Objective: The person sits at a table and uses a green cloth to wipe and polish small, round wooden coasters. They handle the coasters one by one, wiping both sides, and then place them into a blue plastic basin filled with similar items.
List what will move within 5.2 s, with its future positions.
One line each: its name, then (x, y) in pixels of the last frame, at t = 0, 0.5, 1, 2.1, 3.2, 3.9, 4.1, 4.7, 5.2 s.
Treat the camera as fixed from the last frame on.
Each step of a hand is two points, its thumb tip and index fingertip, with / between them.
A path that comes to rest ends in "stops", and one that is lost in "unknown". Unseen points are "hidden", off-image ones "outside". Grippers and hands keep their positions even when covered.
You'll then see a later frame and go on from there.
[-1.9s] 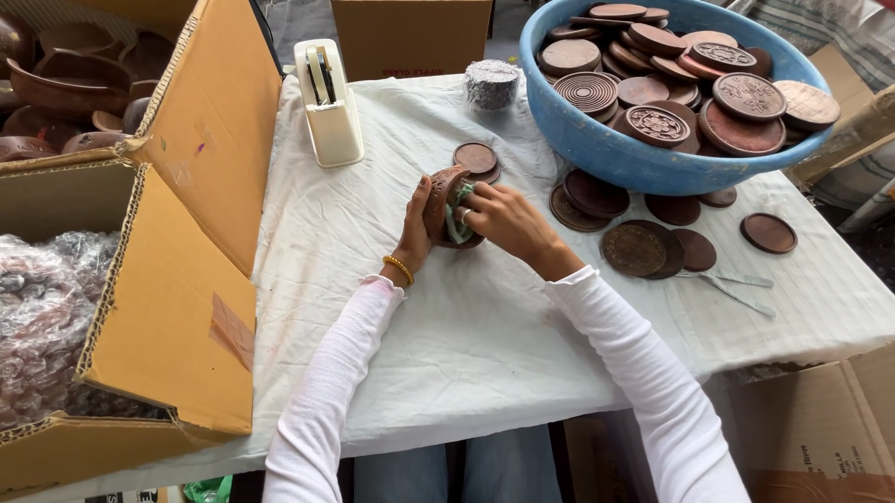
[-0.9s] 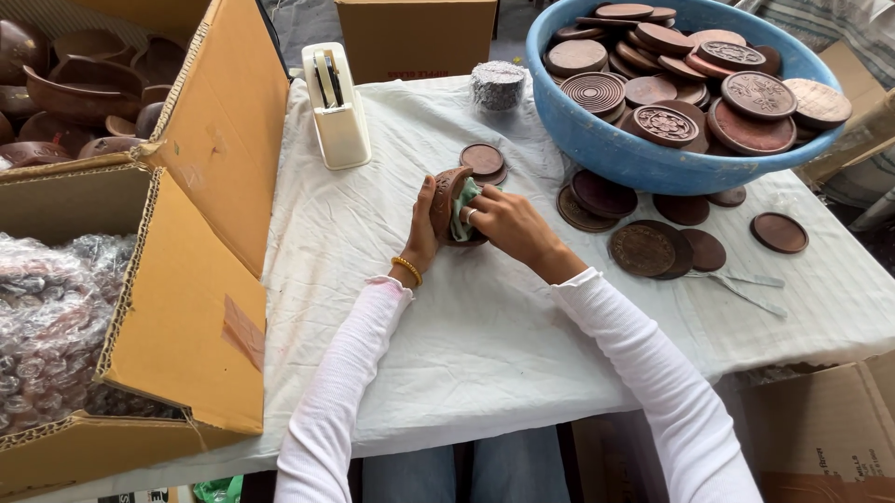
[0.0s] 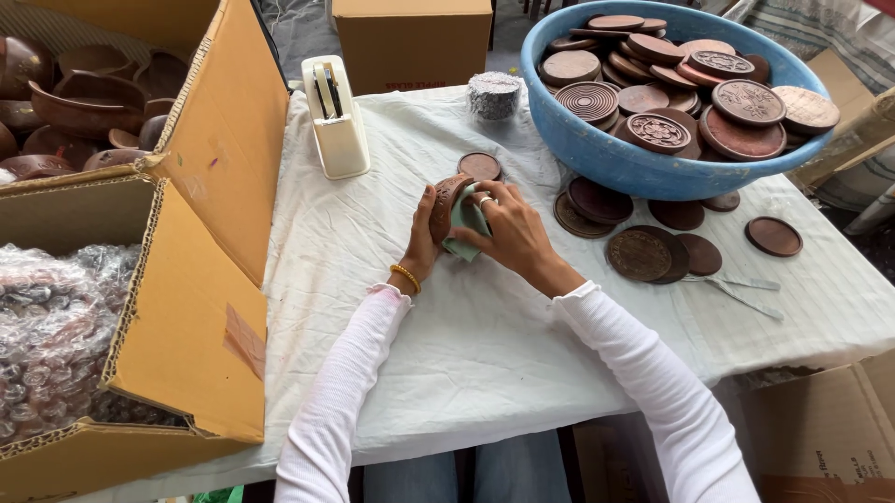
green cloth: (467, 226) (456, 219) (461, 224) (464, 204) (467, 201) (464, 202) (462, 234) (465, 199) (462, 234)
right hand: (455, 230)/(473, 194) (461, 235)/(452, 211) (461, 230)/(446, 212) (467, 219)/(466, 199) (475, 214)/(464, 195) (465, 219)/(462, 197) (470, 236)/(456, 222) (479, 212)/(472, 199) (463, 242)/(453, 221)

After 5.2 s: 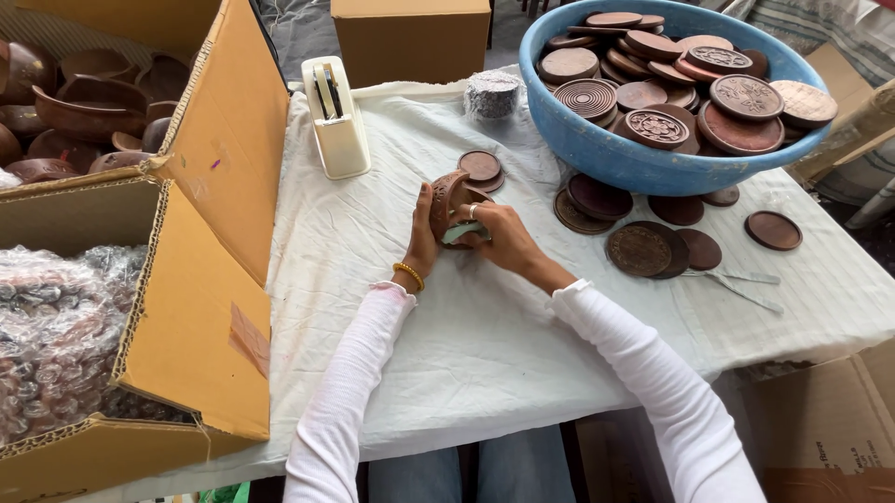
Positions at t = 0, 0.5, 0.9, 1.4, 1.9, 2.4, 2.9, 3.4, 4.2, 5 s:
green cloth: (463, 232) (464, 203) (466, 217) (469, 230) (465, 223) (463, 220) (471, 202) (464, 217) (476, 186) (459, 212)
right hand: (465, 240)/(454, 218) (480, 227)/(473, 228) (481, 230)/(471, 229) (484, 238)/(464, 232) (476, 236)/(466, 233) (471, 237)/(463, 214) (471, 221)/(479, 207) (459, 204)/(464, 188) (471, 204)/(477, 186) (453, 210)/(461, 195)

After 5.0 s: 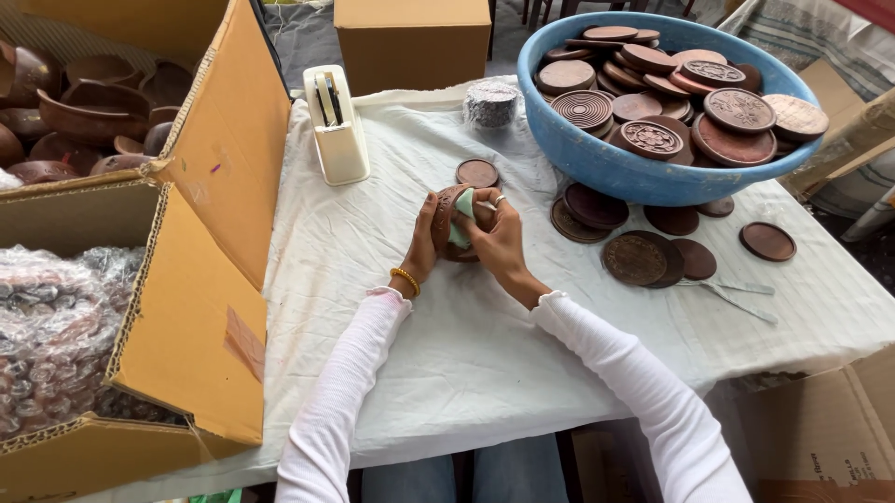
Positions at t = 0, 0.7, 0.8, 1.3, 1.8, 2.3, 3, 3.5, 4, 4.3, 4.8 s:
green cloth: (463, 218) (469, 215) (463, 227) (467, 225) (469, 231) (463, 240) (482, 216) (464, 244) (478, 212) (479, 204) (531, 172)
left hand: (429, 192)/(465, 188) (433, 194)/(464, 189) (432, 195)/(464, 187) (433, 195)/(465, 193) (436, 201)/(466, 187) (431, 197)/(461, 184) (449, 205)/(465, 185) (440, 199)/(463, 189) (456, 206)/(462, 182) (448, 200)/(457, 202) (477, 257)/(464, 232)
right hand: (456, 216)/(464, 201) (464, 209)/(460, 201) (459, 226)/(455, 209) (459, 219)/(454, 213) (460, 225)/(454, 221) (458, 235)/(459, 221) (478, 209)/(470, 212) (469, 238)/(463, 218) (474, 220)/(469, 208) (475, 213)/(482, 201) (520, 183)/(533, 158)

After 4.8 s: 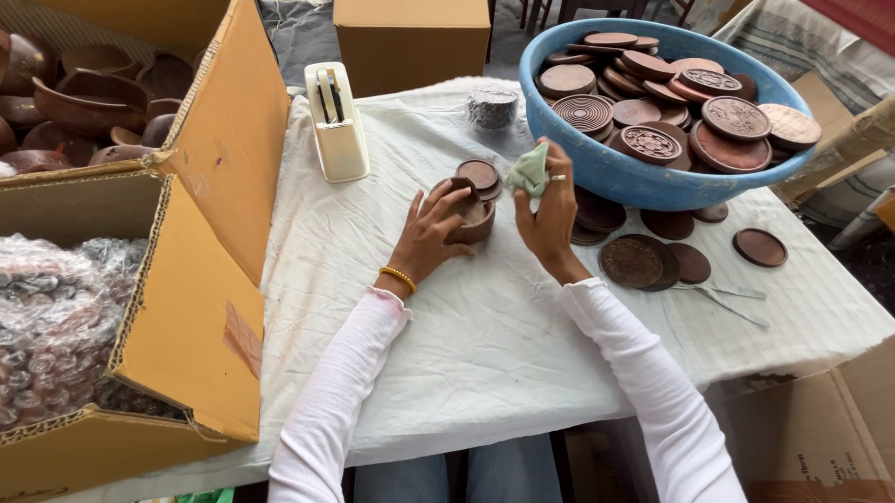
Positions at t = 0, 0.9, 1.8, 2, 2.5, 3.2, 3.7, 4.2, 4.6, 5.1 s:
carved wooden coaster holder: (464, 212) (448, 200) (447, 202) (454, 205) (449, 213) (470, 226) (488, 220) (461, 225) (491, 220) (469, 222)
green cloth: (530, 170) (474, 217) (477, 200) (489, 196) (479, 201) (472, 185) (494, 187) (457, 203) (485, 189) (464, 197)
left hand: (474, 254)/(463, 229) (462, 238)/(456, 211) (466, 236)/(453, 220) (474, 240)/(460, 224) (475, 235)/(475, 223) (500, 244)/(483, 210) (495, 255)/(488, 231) (488, 246)/(484, 222) (494, 256)/(488, 233) (486, 245)/(483, 229)
right hand: (519, 181)/(533, 157) (479, 224)/(468, 199) (480, 207)/(480, 171) (498, 198)/(496, 170) (479, 221)/(488, 189) (489, 210)/(473, 176) (516, 186)/(495, 183) (443, 234)/(439, 205) (511, 175)/(483, 182) (458, 219)/(446, 208)

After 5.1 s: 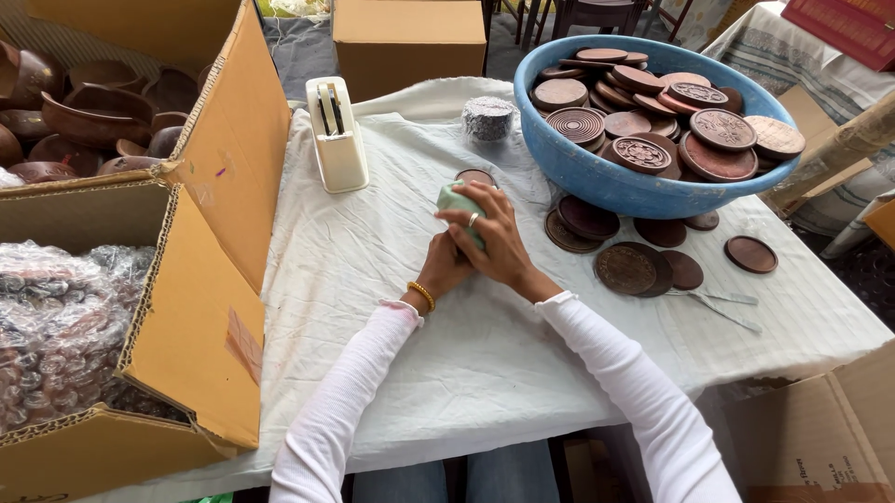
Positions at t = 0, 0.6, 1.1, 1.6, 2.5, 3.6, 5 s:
carved wooden coaster holder: (464, 232) (465, 219) (480, 241) (463, 215) (476, 222) (475, 221) (456, 228)
green cloth: (459, 207) (483, 195) (474, 199) (485, 195) (483, 185) (482, 188) (457, 188)
left hand: (481, 254)/(478, 239) (478, 247)/(470, 221) (489, 265)/(490, 246) (478, 246)/(468, 228) (483, 250)/(470, 244) (488, 251)/(468, 258) (441, 219)/(472, 214)
right hand: (453, 228)/(441, 217) (491, 206)/(484, 178) (495, 194)/(478, 198) (486, 208)/(483, 180) (498, 193)/(482, 181) (505, 191)/(479, 184) (453, 213)/(446, 187)

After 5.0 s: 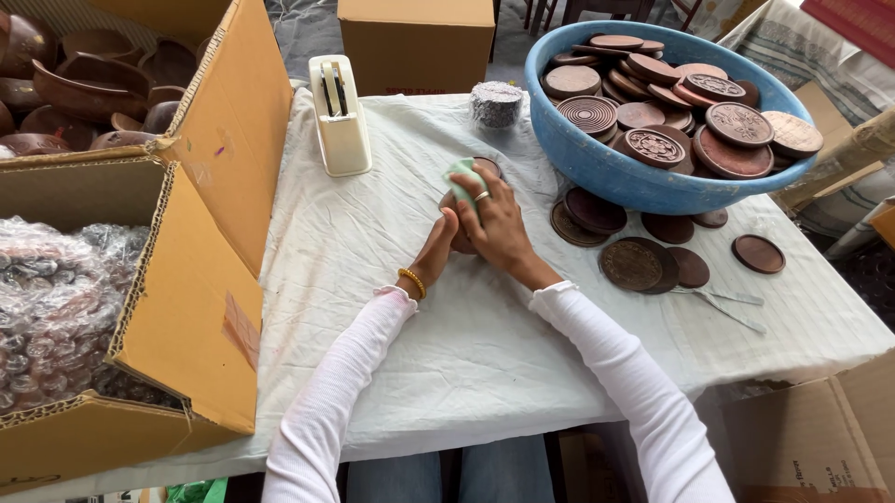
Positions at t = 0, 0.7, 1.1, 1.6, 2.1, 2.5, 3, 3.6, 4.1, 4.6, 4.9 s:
carved wooden coaster holder: (460, 219) (450, 205) (461, 215) (462, 221) (445, 212) (449, 219) (460, 214) (482, 219) (466, 222) (452, 223) (438, 222)
green cloth: (464, 179) (481, 203) (490, 200) (488, 225) (467, 199) (435, 228) (487, 212) (498, 196) (525, 194) (521, 206) (506, 216)
left hand: (446, 210)/(477, 206) (421, 194)/(454, 190) (445, 196)/(462, 198) (455, 203)/(465, 213) (414, 191)/(440, 189) (399, 192)/(449, 193) (429, 202)/(462, 203) (500, 239)/(482, 234) (452, 226)/(459, 219) (456, 259)/(450, 191) (449, 255)/(432, 200)
right hand: (459, 204)/(453, 177) (477, 207)/(487, 173) (493, 201)/(485, 178) (494, 204)/(483, 197) (468, 224)/(463, 195) (441, 245)/(423, 214) (489, 200)/(482, 180) (504, 188)/(501, 177) (546, 174)/(546, 185) (535, 188)/(542, 191) (515, 209)/(522, 205)

